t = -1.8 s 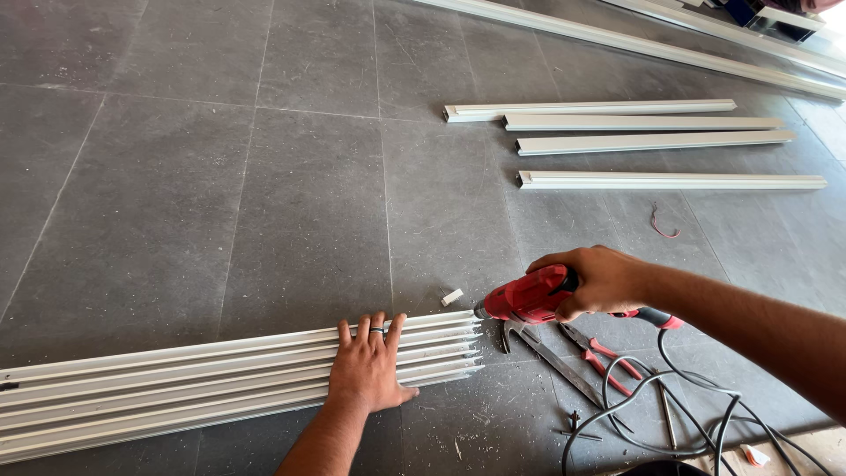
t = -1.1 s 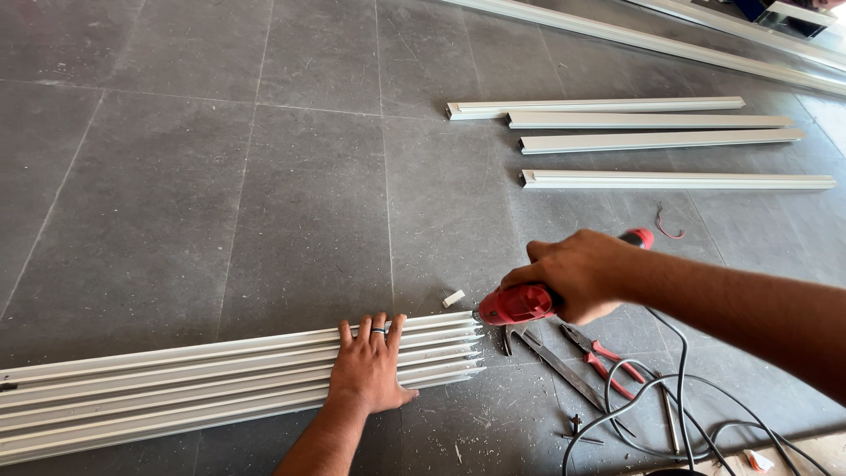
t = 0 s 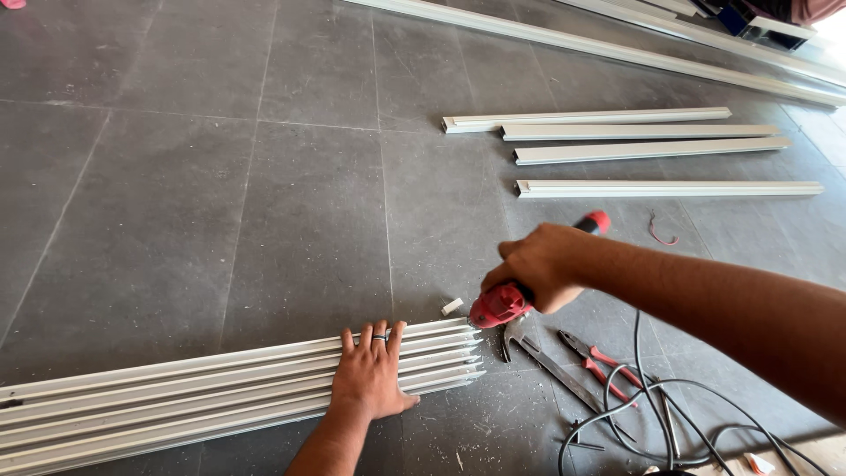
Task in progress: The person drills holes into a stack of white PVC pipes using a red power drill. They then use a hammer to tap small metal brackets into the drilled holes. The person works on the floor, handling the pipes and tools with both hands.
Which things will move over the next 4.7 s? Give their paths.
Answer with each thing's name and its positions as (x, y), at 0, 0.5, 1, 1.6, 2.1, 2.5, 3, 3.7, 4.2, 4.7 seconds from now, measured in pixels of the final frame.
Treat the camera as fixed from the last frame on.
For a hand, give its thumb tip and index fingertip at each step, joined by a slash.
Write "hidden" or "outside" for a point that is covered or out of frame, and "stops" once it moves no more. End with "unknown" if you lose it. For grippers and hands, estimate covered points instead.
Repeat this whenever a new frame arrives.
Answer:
red power drill: (509, 299) (549, 269) (589, 352) (582, 347) (605, 331) (605, 331) (605, 331) (605, 331) (605, 331) (594, 330)
stack of white PVC pipes: (238, 391) (249, 388) (261, 389) (241, 399) (257, 379) (337, 412) (237, 371) (222, 369) stops
left hand: (411, 404)/(394, 321) (415, 406)/(393, 321) (409, 416)/(388, 327) (355, 422)/(366, 327) (380, 388)/(390, 317) (386, 384)/(396, 404) (350, 416)/(359, 318) (375, 407)/(363, 316) stops
right hand: (540, 300)/(484, 291) (583, 296)/(533, 247) (611, 350)/(586, 346) (603, 346)/(582, 352) (504, 402)/(511, 343) (433, 406)/(413, 377) (382, 411)/(369, 317) (476, 347)/(463, 326) (478, 344)/(466, 323) (620, 347)/(622, 366)

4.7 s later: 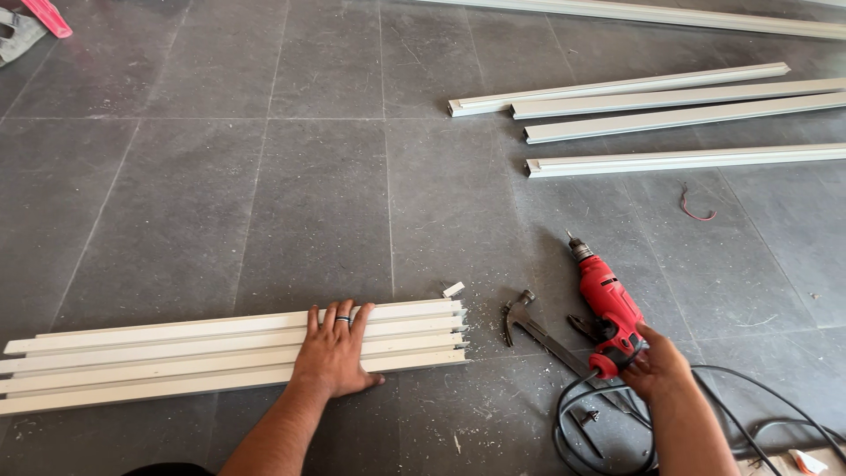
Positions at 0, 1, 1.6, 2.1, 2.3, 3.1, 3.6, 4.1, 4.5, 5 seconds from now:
red power drill: (612, 307) (617, 304) (634, 335) (556, 365) (554, 365) (493, 336) (477, 335) (490, 315) (510, 305) (494, 306)
right hand: (643, 325)/(649, 345) (648, 323)/(623, 320) (671, 382)/(638, 312) (570, 402)/(561, 334) (570, 402)/(564, 338) (513, 372)/(500, 322) (516, 370)/(495, 315) (522, 347)/(497, 296) (534, 334)/(514, 283) (518, 338)/(505, 291)

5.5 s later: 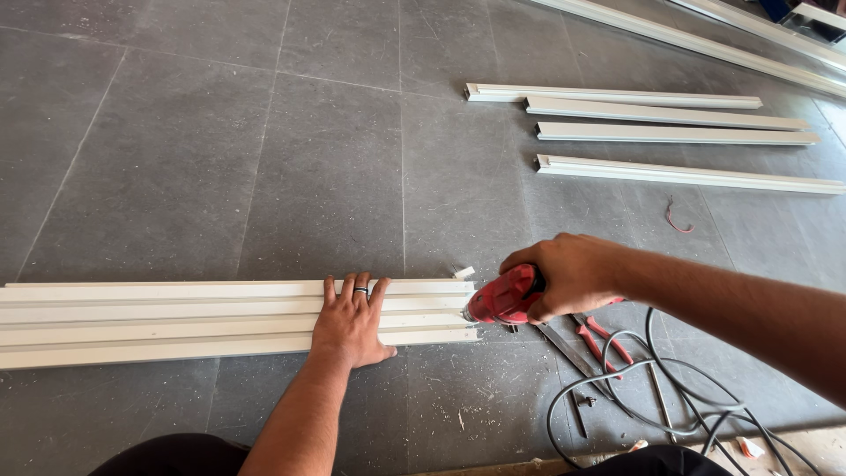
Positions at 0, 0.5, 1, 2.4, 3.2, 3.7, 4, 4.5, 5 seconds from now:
red power drill: (513, 294) (498, 304) (545, 272) (514, 273) (503, 273) (528, 257) (533, 255) (520, 254) (499, 243)
right hand: (537, 326)/(504, 281) (521, 339)/(487, 293) (562, 297)/(540, 252) (541, 301)/(509, 254) (530, 306)/(497, 263) (547, 291)/(514, 242) (549, 282)/(524, 236) (537, 277)/(515, 239) (525, 261)/(500, 233)

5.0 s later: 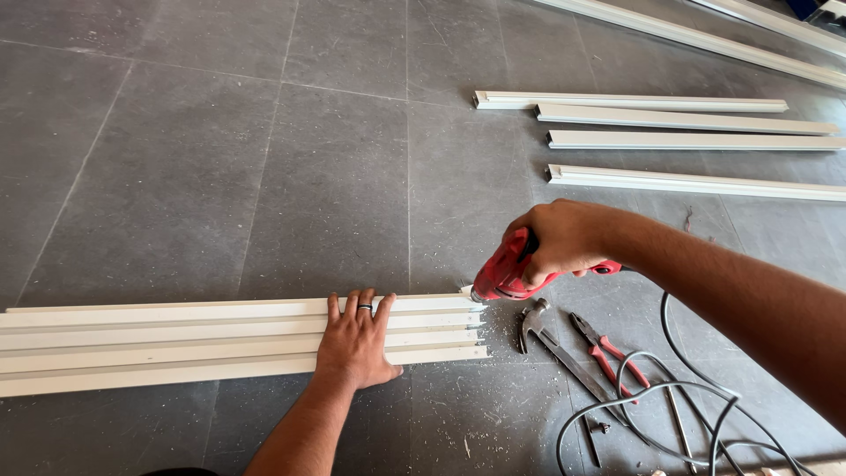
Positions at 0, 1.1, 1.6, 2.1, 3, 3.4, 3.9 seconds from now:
red power drill: (510, 267) (572, 260) (570, 336) (560, 325) (567, 320) stops
stack of white PVC pipes: (233, 341) (232, 343) (236, 348) (250, 353) stops
left hand: (394, 375)/(385, 294) (395, 377)/(384, 294) (363, 381)/(380, 295) (369, 393)/(386, 302) stops
right hand: (538, 288)/(511, 256) (581, 286)/(568, 235) (594, 345)/(568, 328) (579, 326)/(554, 315) (588, 324)/(562, 311) stops

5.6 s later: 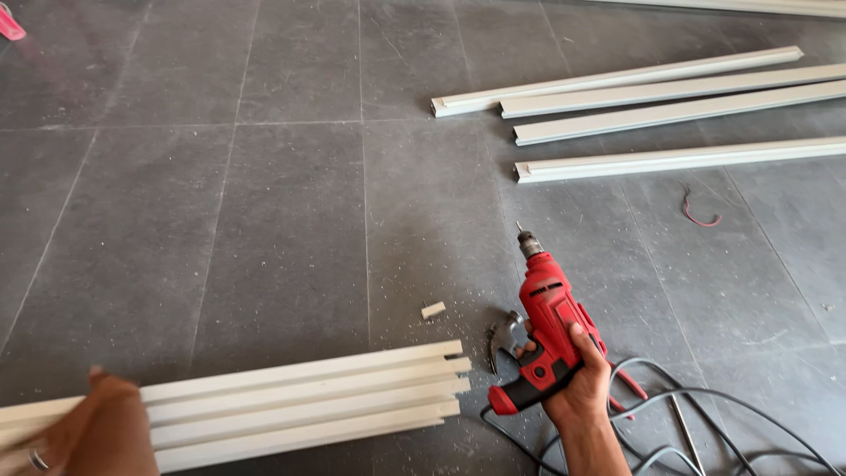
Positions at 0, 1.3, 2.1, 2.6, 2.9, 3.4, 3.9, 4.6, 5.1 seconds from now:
red power drill: (553, 317) (568, 423) (564, 424) (520, 433) (495, 404) (474, 406) (529, 369) (515, 365) (487, 374)
left hand: (203, 404)/(124, 398) (405, 441)/(388, 338) (405, 434)/(390, 339) stops
right hand: (577, 327)/(552, 314) (573, 468)/(553, 382) (543, 445)/(565, 411) outside/(515, 398) (520, 459)/(486, 378) (509, 458)/(469, 388) (550, 419)/(516, 335) (536, 411)/(508, 338) (528, 416)/(483, 360)

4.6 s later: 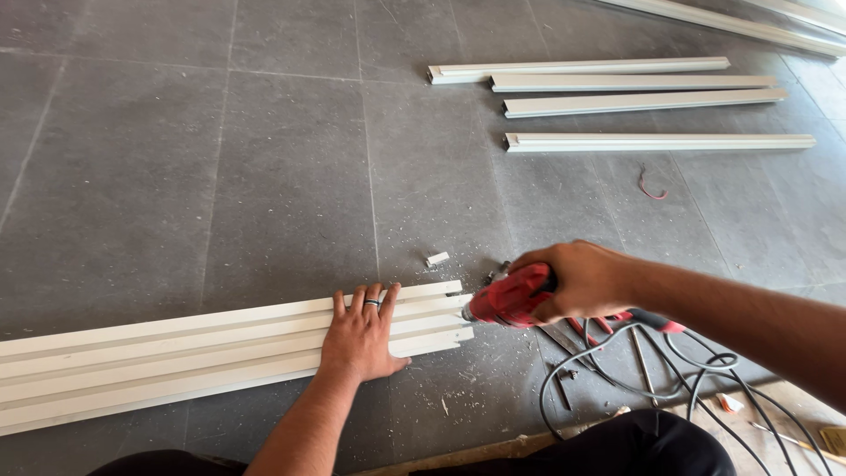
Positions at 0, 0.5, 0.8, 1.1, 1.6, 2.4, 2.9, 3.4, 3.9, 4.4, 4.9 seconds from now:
red power drill: (518, 295) (498, 300) (496, 300) (490, 303) (463, 307) (442, 310) (496, 277) (547, 280) (548, 273) (529, 271) (519, 268)
right hand: (539, 326)/(510, 276) (534, 329)/(492, 291) (534, 332)/(484, 291) (529, 329)/(477, 291) (506, 326)/(457, 293) (483, 329)/(441, 297) (523, 309)/(484, 255) (565, 310)/(536, 258) (562, 297)/(539, 251) (544, 301)/(522, 255) (548, 299)/(514, 256)

